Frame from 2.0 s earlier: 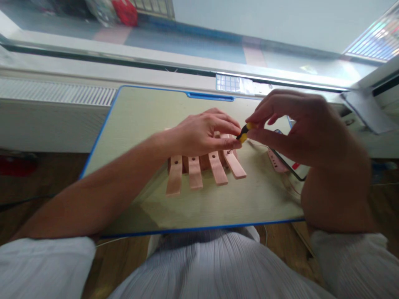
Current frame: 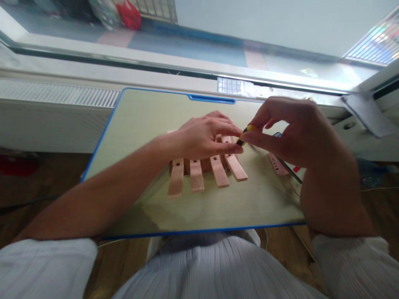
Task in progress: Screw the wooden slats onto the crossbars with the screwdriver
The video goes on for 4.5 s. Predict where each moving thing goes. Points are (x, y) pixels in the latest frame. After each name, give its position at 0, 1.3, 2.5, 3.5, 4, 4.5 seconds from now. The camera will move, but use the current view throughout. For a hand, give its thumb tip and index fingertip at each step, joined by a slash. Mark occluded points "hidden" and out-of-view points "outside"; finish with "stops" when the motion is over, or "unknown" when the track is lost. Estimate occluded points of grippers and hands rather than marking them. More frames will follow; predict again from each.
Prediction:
right hand: (243, 138)/(253, 136) (241, 138)/(253, 135) (241, 136)/(255, 136) (240, 135)/(264, 137) (248, 136)/(249, 131) (246, 139)/(251, 137)

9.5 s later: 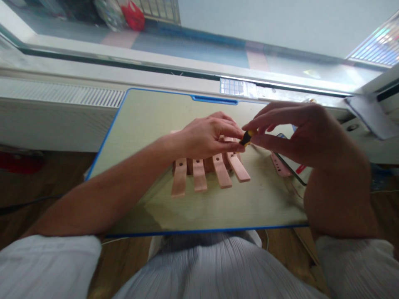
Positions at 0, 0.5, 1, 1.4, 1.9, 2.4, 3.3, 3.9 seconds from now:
right hand: (250, 146)/(248, 140) (245, 138)/(257, 138) (251, 140)/(247, 133) (250, 139)/(252, 136) (245, 137)/(252, 135) (247, 140)/(252, 138) (251, 146)/(250, 138) (242, 141)/(254, 137)

